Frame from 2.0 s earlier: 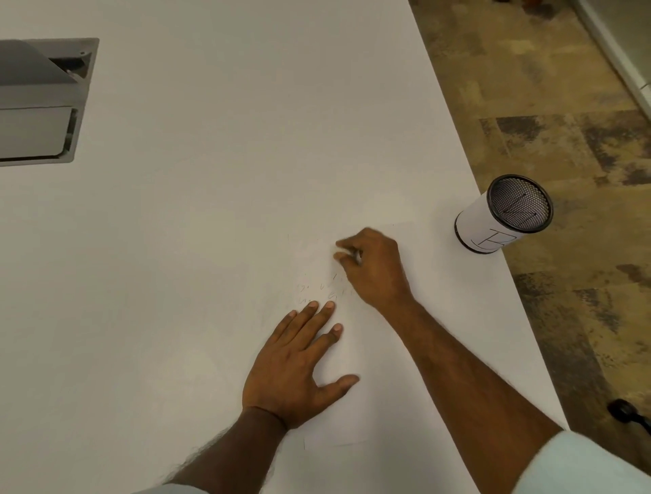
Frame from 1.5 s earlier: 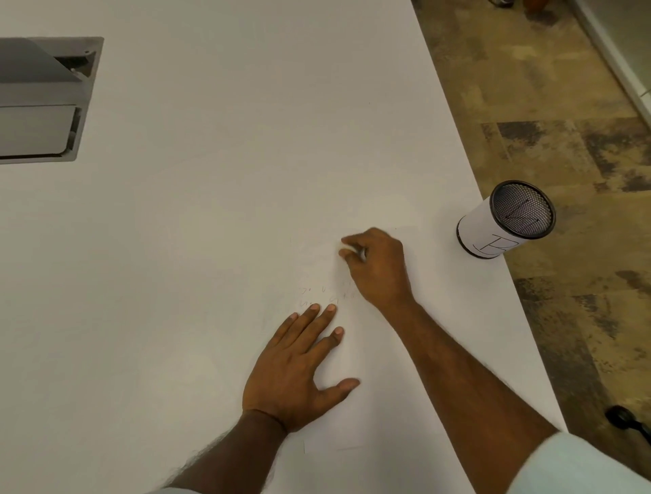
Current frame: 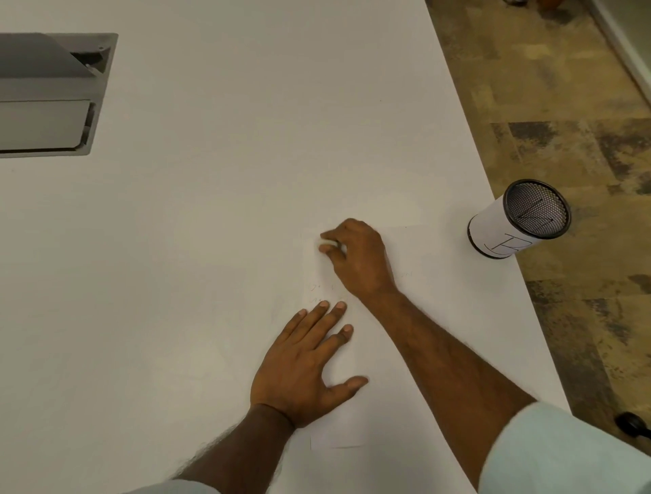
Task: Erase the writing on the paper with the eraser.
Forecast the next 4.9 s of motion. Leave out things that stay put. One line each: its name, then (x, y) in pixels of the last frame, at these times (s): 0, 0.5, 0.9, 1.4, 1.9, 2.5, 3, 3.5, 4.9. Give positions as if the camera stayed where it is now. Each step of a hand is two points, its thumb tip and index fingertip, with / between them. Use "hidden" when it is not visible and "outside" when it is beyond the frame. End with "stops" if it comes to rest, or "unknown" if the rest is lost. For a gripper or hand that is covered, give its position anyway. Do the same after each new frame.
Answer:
small white eraser: (328, 242) (319, 245) (335, 269) (323, 281) (318, 283) (314, 264) (312, 274) (316, 287) (316, 235)
right hand: (323, 245)/(324, 236) (315, 248)/(314, 240) (333, 271)/(332, 262) (321, 282)/(316, 274) (315, 283)/(311, 275) (311, 267)/(310, 259) (309, 273)/(308, 266) (313, 289)/(310, 279) (314, 239)/(315, 232)

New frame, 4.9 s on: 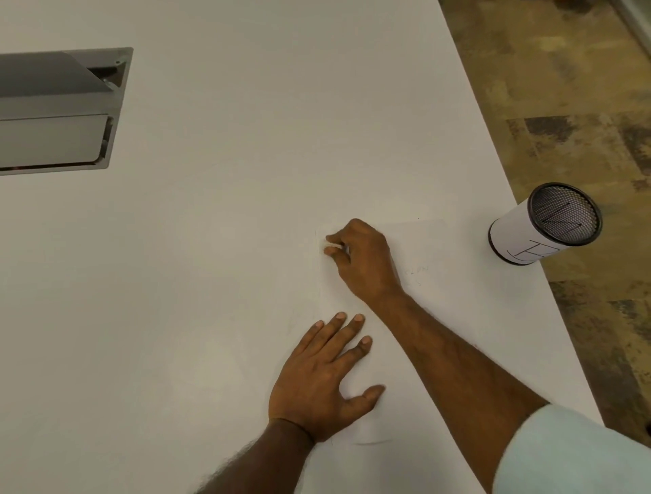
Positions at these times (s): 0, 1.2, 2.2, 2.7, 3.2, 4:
small white eraser: (332, 244) (339, 240) (363, 294) (354, 280) (347, 294) (344, 294)
right hand: (329, 249)/(330, 241) (335, 241)/(338, 236) (361, 297)/(358, 284) (355, 279)/(359, 287) (345, 297)/(342, 287) (344, 296)/(340, 285)

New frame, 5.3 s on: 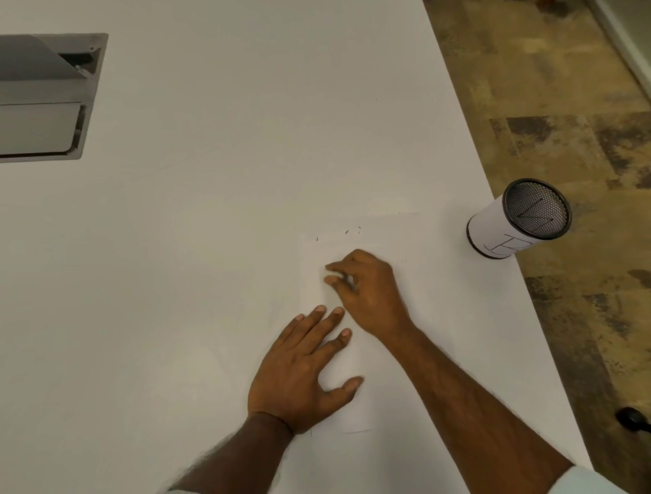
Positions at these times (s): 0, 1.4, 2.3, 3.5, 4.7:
small white eraser: (332, 273) (341, 284) (377, 249) (376, 259) (365, 270)
left hand: (360, 374)/(346, 329) (359, 375)/(346, 329) (359, 375)/(346, 331) (360, 375)/(346, 331) (374, 326)/(313, 262)
right hand: (329, 274)/(328, 264) (340, 285)/(337, 274) (377, 250)/(376, 244) (374, 258)/(376, 252) (362, 270)/(362, 262)

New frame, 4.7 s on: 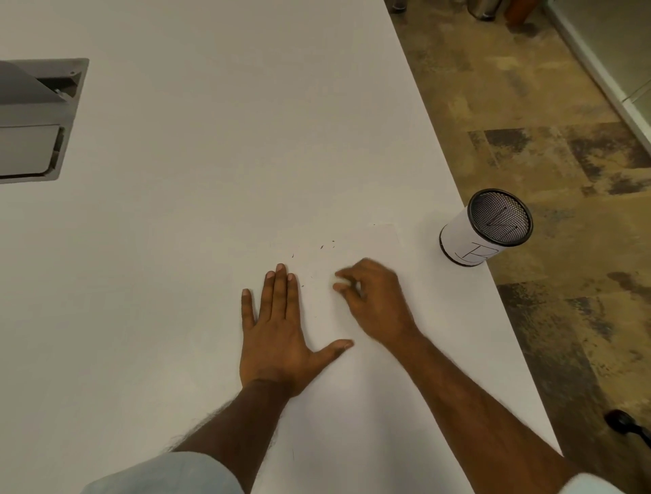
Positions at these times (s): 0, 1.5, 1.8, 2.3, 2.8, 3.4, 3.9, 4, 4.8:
small white eraser: (341, 280) (326, 264) (318, 295) (316, 300) (355, 296) (373, 265) (347, 265) (346, 261) (362, 261)
left hand: (349, 335)/(290, 274) (351, 337)/(292, 276) (349, 335)/(293, 278) (348, 335)/(291, 277) (351, 338)/(292, 276) (365, 316)/(300, 250) (366, 315)/(302, 251) (366, 315)/(302, 250) (367, 317)/(312, 248)
right hand: (338, 281)/(338, 272) (323, 267)/(323, 259) (314, 297)/(313, 286) (312, 300)/(311, 289) (351, 297)/(351, 289) (372, 267)/(371, 259) (343, 266)/(344, 257) (343, 261)/(344, 256) (359, 262)/(359, 257)

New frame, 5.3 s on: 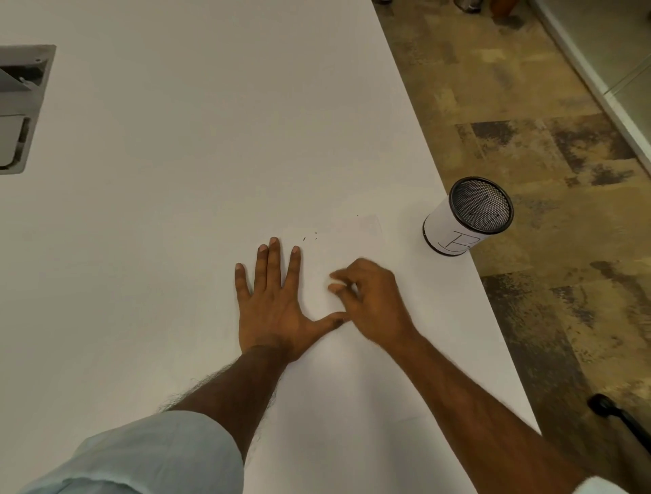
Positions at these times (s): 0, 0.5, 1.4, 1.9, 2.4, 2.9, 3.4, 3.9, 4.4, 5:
small white eraser: (336, 282) (349, 281) (363, 256) (350, 283) (356, 260) (371, 249) (364, 256) (350, 280) (353, 276) (362, 257)
left hand: (346, 307)/(291, 242) (349, 308)/(291, 241) (349, 309)/(292, 237) (373, 305)/(333, 237) (377, 309)/(333, 236) stops
right hand: (334, 280)/(334, 274) (346, 282)/(346, 276) (360, 255)/(360, 249) (348, 287)/(347, 276) (352, 262)/(354, 254) (366, 248)/(370, 242) (360, 257)/(360, 254) (349, 280)/(350, 270) (350, 278)/(351, 267) (358, 256)/(361, 249)

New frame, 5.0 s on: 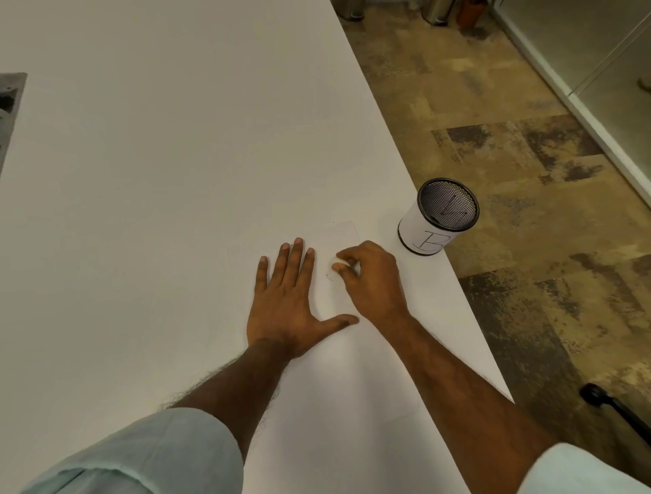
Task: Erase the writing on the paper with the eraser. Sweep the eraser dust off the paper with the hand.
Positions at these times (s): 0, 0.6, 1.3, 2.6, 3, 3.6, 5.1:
small white eraser: (340, 262) (351, 273) (301, 285) hidden (327, 241) (310, 221) (310, 221)
left hand: (355, 312)/(309, 243) (286, 270)/(293, 256) (261, 270)/(308, 270) (328, 450)/(318, 397) (328, 432)/(317, 390) (270, 233)/(259, 211) (232, 324)/(224, 295)
right hand: (335, 261)/(338, 254) (347, 278)/(344, 266) (298, 286)/(290, 277) (350, 278)/(344, 281) (318, 245)/(320, 234) (317, 233)/(318, 218) (234, 279)/(255, 240)

